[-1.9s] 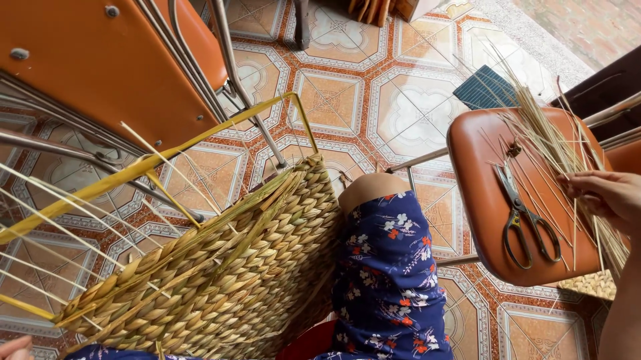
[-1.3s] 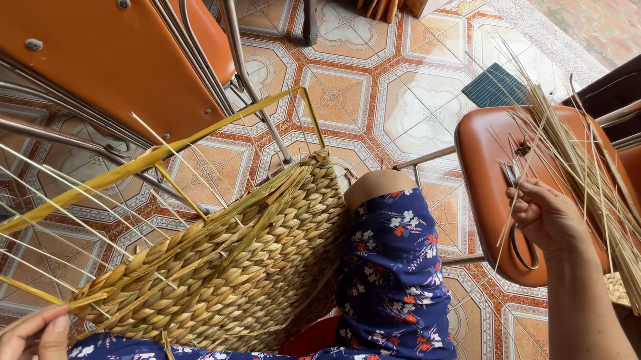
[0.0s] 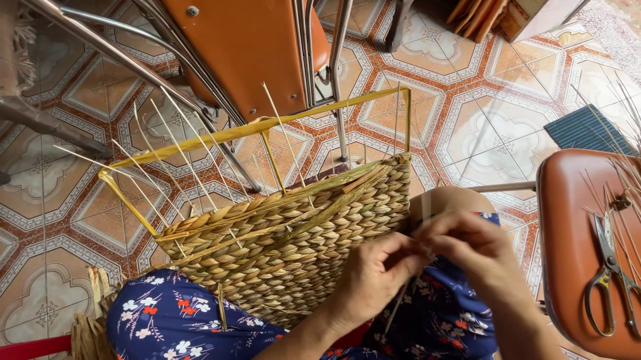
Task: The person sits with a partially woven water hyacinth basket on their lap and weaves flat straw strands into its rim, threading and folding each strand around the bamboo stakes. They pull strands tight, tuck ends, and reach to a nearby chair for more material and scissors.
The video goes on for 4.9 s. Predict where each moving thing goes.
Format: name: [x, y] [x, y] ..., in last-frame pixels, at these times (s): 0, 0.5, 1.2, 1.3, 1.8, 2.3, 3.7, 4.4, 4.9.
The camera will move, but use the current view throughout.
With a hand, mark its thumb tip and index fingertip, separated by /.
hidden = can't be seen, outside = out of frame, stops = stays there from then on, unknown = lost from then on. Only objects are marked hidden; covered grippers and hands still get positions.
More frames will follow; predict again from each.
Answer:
woven water hyacinth basket: [298, 238] [290, 239] [289, 234] [289, 234] [287, 236] [283, 239] [291, 235] [310, 230] [310, 230]
thin bamboo stick: [423, 240] [413, 182] [399, 104] [400, 105] [408, 72] stops
flat straw strand: [298, 232] [272, 256] [272, 266] [273, 266] [274, 236] [275, 206] hidden [304, 222] [304, 222]
flat straw strand: [268, 228] [255, 228] [272, 217] [273, 216] [256, 222] [256, 172] [304, 178] [264, 208] [264, 208]
left hand: [422, 259]/[423, 253] [375, 188]/[367, 172] [381, 186]/[382, 162] [382, 185]/[379, 158] [350, 183]/[351, 167] [364, 198]/[355, 188] [318, 180]/[309, 179] unknown
right hand: [445, 241]/[438, 237] [630, 211]/[612, 207] [410, 116]/[410, 111] [398, 127]/[395, 121] [393, 174]/[377, 149] [362, 158]/[365, 149] [349, 146]/[358, 140] [613, 241]/[616, 245] [637, 266]/[632, 259]

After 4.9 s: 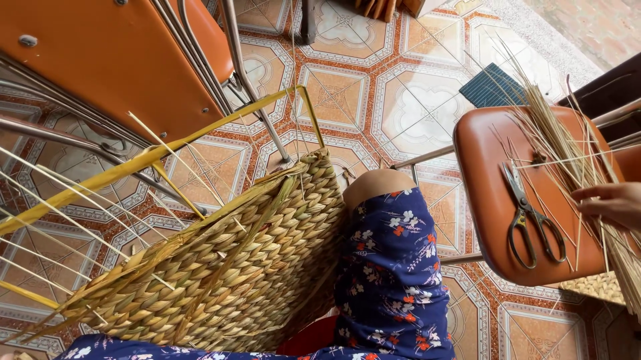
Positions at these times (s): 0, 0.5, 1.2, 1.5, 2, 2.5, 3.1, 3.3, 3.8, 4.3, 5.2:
woven water hyacinth basket: [235, 265] [235, 265] [236, 290] [237, 293] [235, 296] [240, 293] [233, 299] [230, 299] [247, 291] [239, 300] [238, 305]
thin bamboo stick: [591, 195] [544, 174] [362, 92] [365, 94] [363, 96] [330, 112] [301, 127] [283, 132] [285, 146] stops
flat straw strand: [240, 250] [240, 250] [248, 323] [262, 324] [294, 253] [309, 241] hidden hidden hidden hidden [182, 313]
flat straw strand: [200, 228] [200, 228] [200, 228] [200, 228] [200, 228] [200, 228] [200, 228] [200, 228] [200, 276] [186, 282] [187, 307]

